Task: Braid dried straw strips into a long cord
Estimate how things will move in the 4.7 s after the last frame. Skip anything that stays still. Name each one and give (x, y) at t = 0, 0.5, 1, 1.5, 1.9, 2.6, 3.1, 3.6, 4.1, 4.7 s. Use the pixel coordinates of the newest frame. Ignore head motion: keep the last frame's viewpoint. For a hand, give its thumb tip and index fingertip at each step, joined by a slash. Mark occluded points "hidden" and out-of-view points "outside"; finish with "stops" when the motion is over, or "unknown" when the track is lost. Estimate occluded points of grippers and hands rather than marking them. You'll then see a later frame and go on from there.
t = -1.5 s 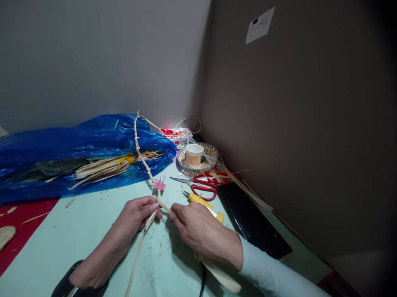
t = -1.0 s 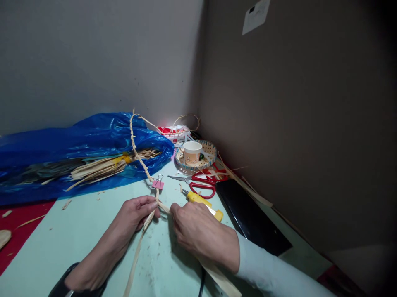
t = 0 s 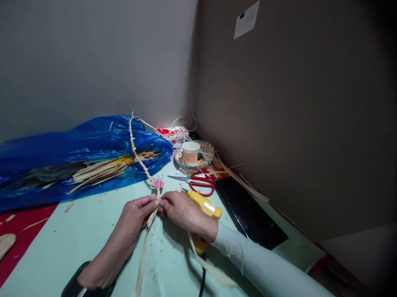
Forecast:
left hand: (164, 202)/(163, 207) (159, 205)/(160, 210) (162, 212)/(166, 215) (160, 206)/(161, 209) (170, 205)/(165, 212) (165, 199)/(160, 209) (164, 203)/(162, 210) (164, 206)/(163, 206) (165, 207)/(160, 200) (161, 210)/(161, 224)
right hand: (161, 201)/(163, 213) (163, 202)/(160, 211) (166, 204)/(164, 211) (165, 203)/(162, 211) (167, 201)/(164, 211) (162, 205)/(168, 205) (165, 216)/(163, 215) (167, 200)/(171, 206) (161, 206)/(165, 216) (166, 206)/(162, 220)

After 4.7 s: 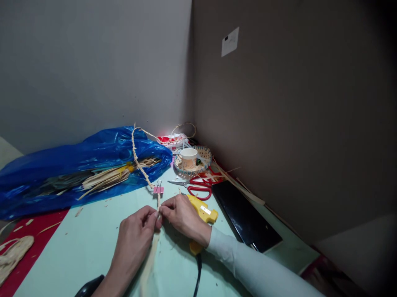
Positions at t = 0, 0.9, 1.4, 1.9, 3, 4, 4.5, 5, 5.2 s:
left hand: (160, 213)/(160, 226) (169, 207)/(166, 214) (169, 209)/(161, 223) (165, 211)/(166, 212) unknown
right hand: (165, 209)/(161, 223) (165, 211)/(162, 223) (171, 212)/(174, 221) (163, 238)/(161, 234) (164, 212)/(164, 219) (165, 212)/(160, 220) (171, 217)/(173, 221) unknown

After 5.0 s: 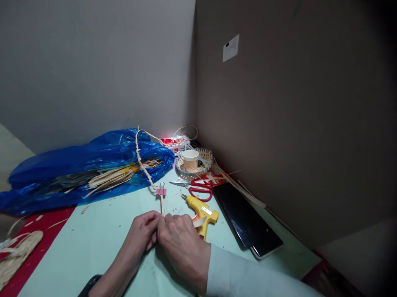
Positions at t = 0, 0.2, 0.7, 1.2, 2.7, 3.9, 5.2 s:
loose dried straw strip: (244, 192) (244, 192) (244, 192) (244, 192) (244, 192) (244, 192) (229, 197)
left hand: (167, 218)/(162, 228) (167, 215)/(162, 226) (167, 215)/(162, 226) (164, 217)/(159, 227) (171, 216)/(166, 221) (169, 217)/(162, 220) (168, 216)/(164, 223)

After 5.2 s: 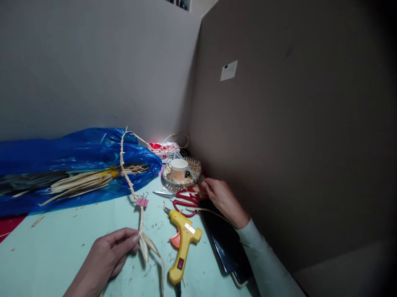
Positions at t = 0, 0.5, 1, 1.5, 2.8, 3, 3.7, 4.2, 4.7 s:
loose dried straw strip: (214, 214) (218, 222) (188, 266) (162, 292) outside outside hidden hidden hidden
left hand: (146, 234)/(140, 243) (145, 233)/(140, 242) (143, 232)/(141, 238) (142, 233)/(139, 243) (144, 236)/(138, 244) (146, 238)/(141, 245) (143, 238)/(141, 238) (142, 245)/(138, 241) (140, 241)/(135, 255)
right hand: (202, 185)/(201, 195) (196, 207)/(197, 205) (165, 228)/(166, 234) (149, 242)/(150, 248) (154, 236)/(153, 246) (149, 244)/(148, 251) (140, 236)/(142, 236) (140, 236)/(141, 251) (143, 239)/(142, 251)

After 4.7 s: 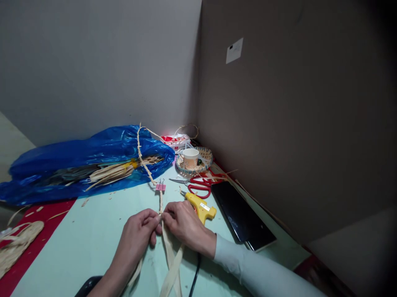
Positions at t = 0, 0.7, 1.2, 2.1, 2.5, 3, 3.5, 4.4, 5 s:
left hand: (163, 215)/(161, 226) (166, 223)/(170, 223) (170, 211)/(168, 215) (165, 217)/(161, 227) (166, 216)/(159, 226) (163, 216)/(161, 221) (160, 219)/(160, 232) (167, 218)/(166, 214) (169, 218)/(164, 225)
right hand: (166, 214)/(166, 223) (163, 212)/(165, 223) (163, 214)/(161, 225) (168, 232)/(165, 230) (160, 241)/(158, 230) (161, 215)/(164, 228) (166, 217)/(164, 227) (164, 216)/(159, 230) (167, 217)/(162, 229)

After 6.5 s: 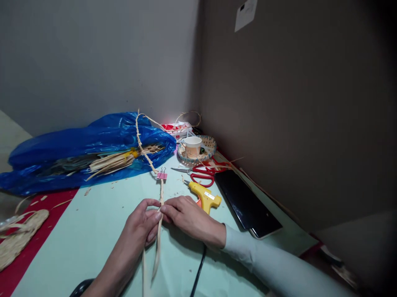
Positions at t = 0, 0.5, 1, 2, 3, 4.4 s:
left hand: (166, 208)/(161, 206) (161, 212)/(161, 218) (167, 222)/(172, 227) (170, 213)/(170, 208) (170, 212)/(166, 218) (167, 212)/(164, 221)
right hand: (163, 207)/(172, 223) (167, 210)/(176, 223) (165, 209)/(166, 223) (168, 209)/(164, 226) (173, 215)/(174, 225) (171, 210)/(170, 219)

